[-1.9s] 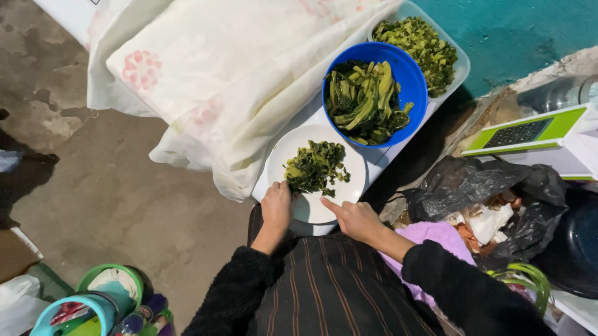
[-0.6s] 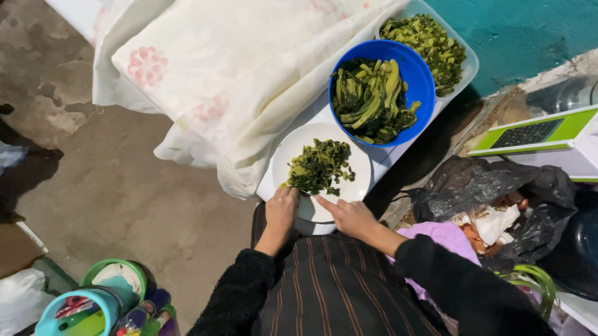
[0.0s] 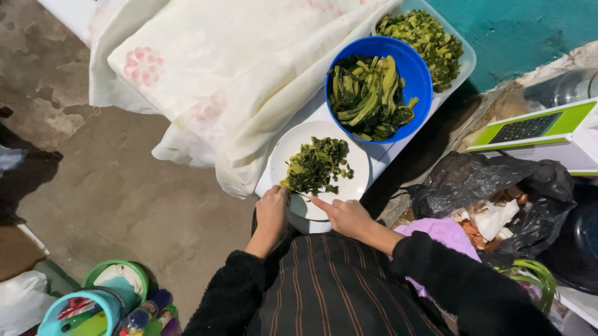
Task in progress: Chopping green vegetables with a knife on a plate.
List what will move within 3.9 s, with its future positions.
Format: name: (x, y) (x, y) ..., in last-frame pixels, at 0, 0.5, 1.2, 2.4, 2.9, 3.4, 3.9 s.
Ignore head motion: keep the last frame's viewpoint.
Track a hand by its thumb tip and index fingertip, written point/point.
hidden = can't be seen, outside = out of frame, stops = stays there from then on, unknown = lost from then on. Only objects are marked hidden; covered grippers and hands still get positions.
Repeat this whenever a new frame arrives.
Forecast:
small knife with blue handle: (311, 199) (303, 197) (300, 195) (342, 175) (322, 196) stops
left hand: (283, 199)/(284, 194) (286, 193)/(280, 186) (284, 194)/(283, 191) (289, 194)/(301, 162) (315, 197)/(302, 175) (313, 198)/(302, 187) (315, 198)/(303, 187)
right hand: (329, 212)/(311, 197) (316, 210)/(303, 194) (317, 210)/(303, 193) (346, 187)/(344, 173) (330, 215)/(322, 194) (331, 213)/(318, 192) (335, 216)/(323, 197)

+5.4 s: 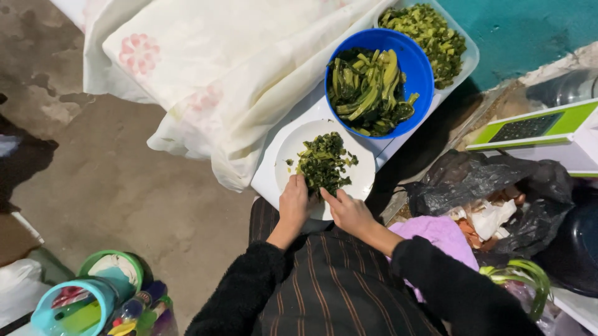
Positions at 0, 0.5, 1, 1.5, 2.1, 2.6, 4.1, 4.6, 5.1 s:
small knife with blue handle: (322, 190) (326, 193) (324, 186) (329, 189) (335, 191) (349, 201) (335, 189) (327, 166) (334, 170)
left hand: (316, 194)/(301, 174) (308, 189)/(293, 169) (320, 188)/(304, 166) (320, 187)/(304, 169) (337, 202)/(307, 162) (332, 202)/(334, 193) (318, 180)/(306, 155) (324, 172)/(315, 154) (323, 173)/(314, 153)
right hand: (333, 207)/(322, 189) (342, 210)/(331, 193) (333, 202)/(324, 183) (341, 208)/(330, 190) (346, 204)/(337, 191) (362, 214)/(351, 202) (342, 202)/(335, 187) (332, 181)/(326, 164) (340, 186)/(334, 170)

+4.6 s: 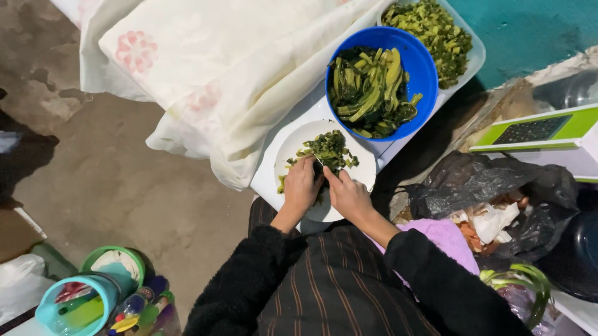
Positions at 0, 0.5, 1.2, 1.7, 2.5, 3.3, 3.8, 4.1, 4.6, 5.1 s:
small knife with blue handle: (325, 168) (332, 173) (332, 158) (331, 158) (338, 171) (351, 177) (335, 155) (342, 158) (353, 157) (347, 158)
left hand: (322, 174)/(313, 156) (321, 175)/(313, 156) (327, 160)/(318, 142) (326, 158)/(321, 149) (329, 184)/(317, 146) (331, 176)/(314, 137) (330, 161)/(322, 136) (328, 162)/(323, 137) (338, 163)/(333, 131) (340, 155)/(334, 136)
right hand: (331, 183)/(324, 167) (338, 188)/(332, 172) (335, 173)/(332, 156) (334, 171)/(330, 155) (342, 186)/(338, 171) (352, 192)/(348, 175) (337, 166)/(333, 151) (345, 175)/(341, 160) (355, 172)/(353, 155) (347, 170)/(346, 155)

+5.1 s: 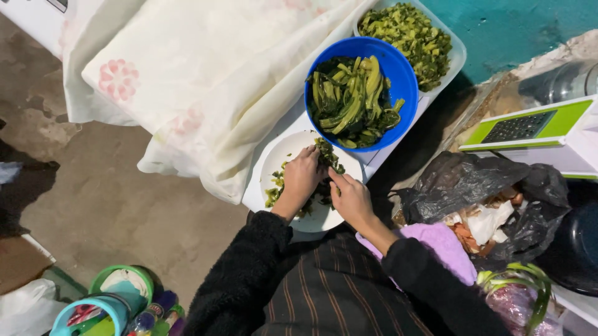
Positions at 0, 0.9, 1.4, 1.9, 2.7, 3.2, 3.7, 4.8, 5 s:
small knife with blue handle: (331, 172) (350, 195) (331, 174) (338, 183) (335, 177) (335, 190) (340, 196) (345, 194) (325, 197)
pile of chopped greens: (318, 173) (318, 180) (318, 180) (318, 181) (318, 178) (320, 176) (321, 177) (302, 184) (300, 185)
left hand: (324, 169)/(317, 150) (322, 169)/(325, 140) (317, 163)/(319, 150) (318, 168)/(314, 151) (316, 173)/(312, 151) (319, 180)/(313, 152) (319, 178)/(314, 151) (274, 203)/(275, 182) (271, 205)/(271, 177)
right hand: (332, 184)/(329, 169) (350, 204)/(346, 188) (331, 188)/(331, 172) (338, 195)/(336, 177) (336, 190)/(334, 172) (340, 204)/(334, 188) (346, 210)/(340, 195) (344, 201)/(337, 186) (330, 207)/(323, 191)

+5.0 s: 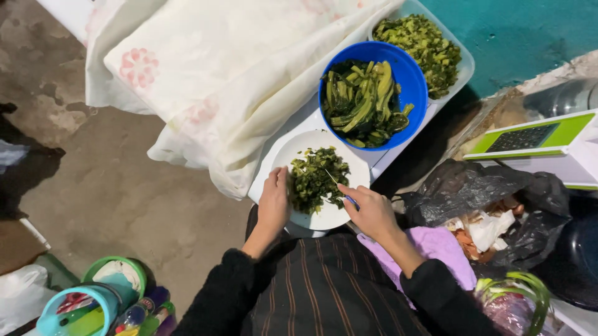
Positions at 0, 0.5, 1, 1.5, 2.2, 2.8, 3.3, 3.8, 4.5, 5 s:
small knife with blue handle: (342, 190) (346, 190) (348, 189) (348, 187) (333, 194) (344, 175) (338, 185) (342, 186) (348, 183) (347, 186)
left hand: (286, 195)/(289, 167) (318, 208)/(338, 184) (313, 206)/(331, 174) (318, 189)/(321, 162) (266, 167)/(296, 149) (260, 171)/(298, 153) (263, 175)/(293, 154) (310, 200)/(294, 156) (322, 210)/(318, 166) (318, 207)/(304, 156)

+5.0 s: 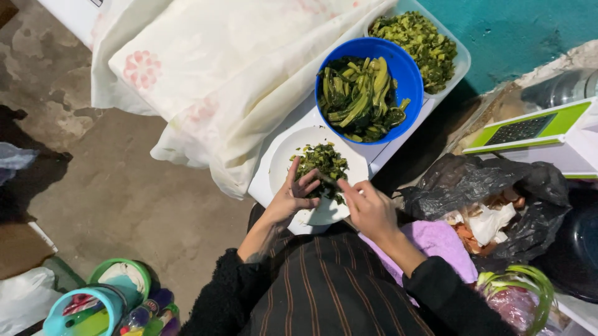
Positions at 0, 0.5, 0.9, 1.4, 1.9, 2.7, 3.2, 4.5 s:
small knife with blue handle: (339, 183) (342, 176) (351, 169) (360, 167) (344, 177) (353, 188) (324, 179) (313, 191)
left hand: (311, 205)/(297, 156) (307, 206)/(326, 186) (306, 203)/(326, 188) (305, 204)/(326, 194) (335, 207)/(343, 175) (317, 192)/(326, 158) (329, 184)/(320, 167) (306, 207)/(306, 193)
right hand: (346, 196)/(340, 181) (352, 189)/(342, 178) (364, 181)/(351, 171) (376, 178)/(357, 169) (351, 187)/(350, 177) (359, 191)/(345, 190) (348, 170)/(324, 170) (374, 146)/(318, 154)

